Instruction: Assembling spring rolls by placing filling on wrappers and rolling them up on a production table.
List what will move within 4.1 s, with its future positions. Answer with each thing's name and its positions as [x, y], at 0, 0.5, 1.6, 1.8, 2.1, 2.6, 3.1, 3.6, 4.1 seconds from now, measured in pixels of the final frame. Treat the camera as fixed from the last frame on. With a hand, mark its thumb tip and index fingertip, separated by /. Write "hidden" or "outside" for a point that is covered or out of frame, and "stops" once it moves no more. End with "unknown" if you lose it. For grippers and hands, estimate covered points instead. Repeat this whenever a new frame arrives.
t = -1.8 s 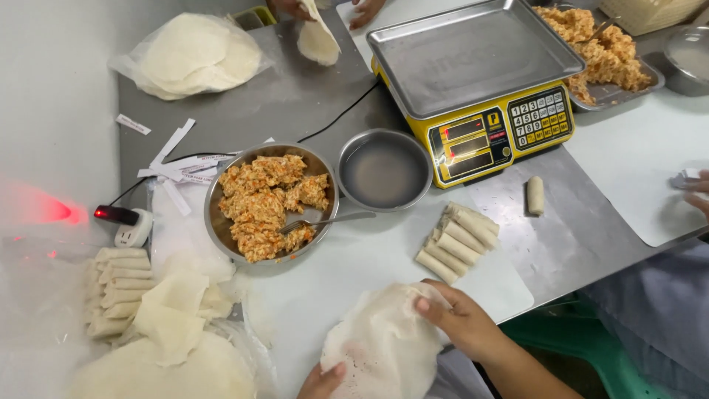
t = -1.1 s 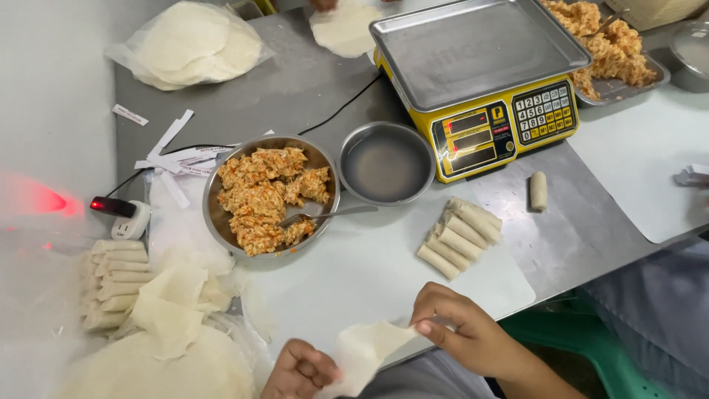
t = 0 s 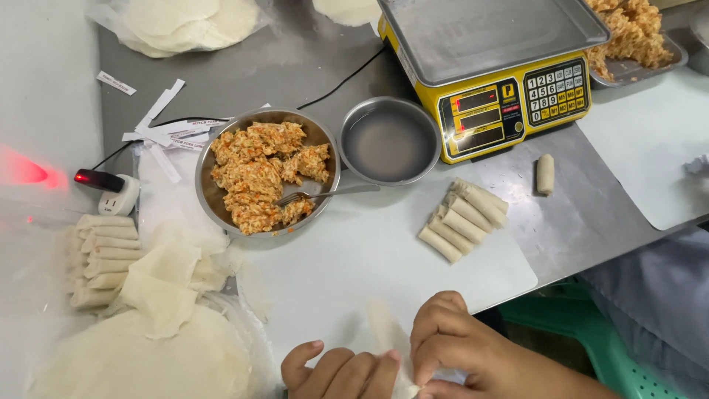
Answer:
thin round spring roll wrapper: [393, 352] [374, 336] [376, 333] [378, 337] [384, 337] [383, 342] [375, 332] [391, 345] [371, 354]
left hand: [379, 358]/[391, 361] [374, 343]/[380, 349] [360, 327]/[372, 340] [360, 325]/[375, 344] [361, 350]/[383, 360] [369, 376]/[382, 379] [405, 358]/[399, 371] [338, 361]/[333, 367] [319, 351]/[326, 345]
right hand: [418, 389]/[421, 390] [403, 372]/[405, 375] [405, 361]/[395, 375] [411, 371]/[399, 385] [411, 353]/[400, 355] [401, 382]/[390, 375] [400, 369]/[395, 366] [441, 330]/[432, 328] [447, 328]/[460, 325]

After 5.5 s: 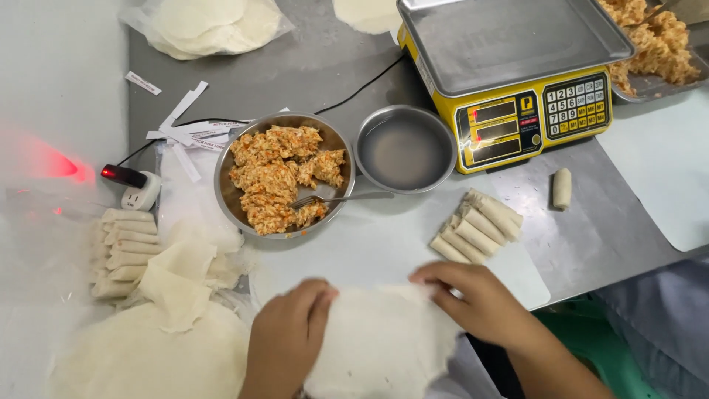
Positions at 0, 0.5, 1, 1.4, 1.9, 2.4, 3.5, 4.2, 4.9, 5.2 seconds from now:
thin round spring roll wrapper: [382, 341] [359, 292] stops
metal fork: [340, 198] [340, 198] [340, 198] [340, 198] [340, 198] [340, 198] [340, 175] [336, 179] [326, 193] [327, 191]
left hand: [329, 295]/[329, 297] [387, 364]/[380, 350] [379, 354]/[375, 341] [376, 330]/[335, 285] [377, 327]/[337, 284] [377, 326]/[337, 283] [373, 323]/[342, 287] [372, 323]/[343, 289] [375, 322]/[342, 287] [356, 335]/[361, 326]
right hand: [430, 286]/[414, 280] [408, 194]/[409, 176] [404, 189]/[400, 169] [354, 256]/[342, 230] [343, 264]/[333, 230] [343, 278]/[329, 251] [371, 187]/[351, 177] [360, 180]/[357, 185] [341, 191]/[339, 196] [341, 188]/[345, 202]

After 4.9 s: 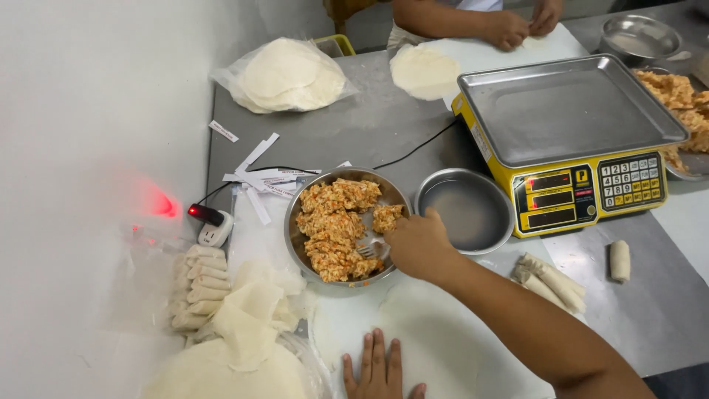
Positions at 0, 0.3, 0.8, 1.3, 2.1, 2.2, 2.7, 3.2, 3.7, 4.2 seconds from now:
thin round spring roll wrapper: [427, 338] [427, 338] [427, 338] [427, 338] [427, 338] [427, 338] [427, 338] [428, 362] [426, 340] [426, 344]
metal fork: [385, 245] [391, 244] [463, 383] [469, 389] [457, 397] [470, 393] [443, 328] [390, 264] [406, 264] [406, 264]
scoop of orange filling: hidden [370, 248] [424, 396] [423, 397] [425, 398] outside outside [436, 397] hidden hidden
left hand: [426, 381]/[393, 339] [411, 393]/[414, 383] outside outside outside outside outside outside [422, 381]/[410, 355] [428, 392]/[423, 387]
right hand: [400, 244]/[396, 248] [405, 244]/[406, 256] [474, 379]/[499, 386] [481, 385]/[503, 384] [467, 396]/outside [484, 393]/[511, 389] [448, 325]/[467, 333] [416, 282]/[390, 262] [434, 380]/[416, 355] outside/[431, 389]

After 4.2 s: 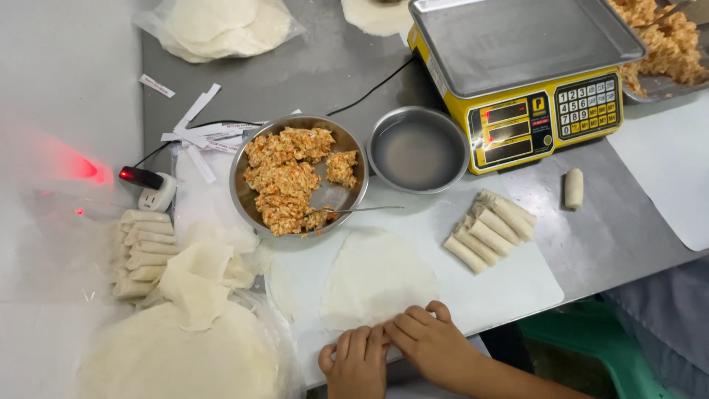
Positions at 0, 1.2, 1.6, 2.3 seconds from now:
thin round spring roll wrapper: [377, 286] [381, 286] [382, 280] [393, 273]
scoop of orange filling: hidden [386, 325] [386, 317] [399, 311]
right hand: [400, 338]/[389, 329] [412, 325]/[409, 306] [439, 323]/[412, 306] [439, 315]/[434, 305]

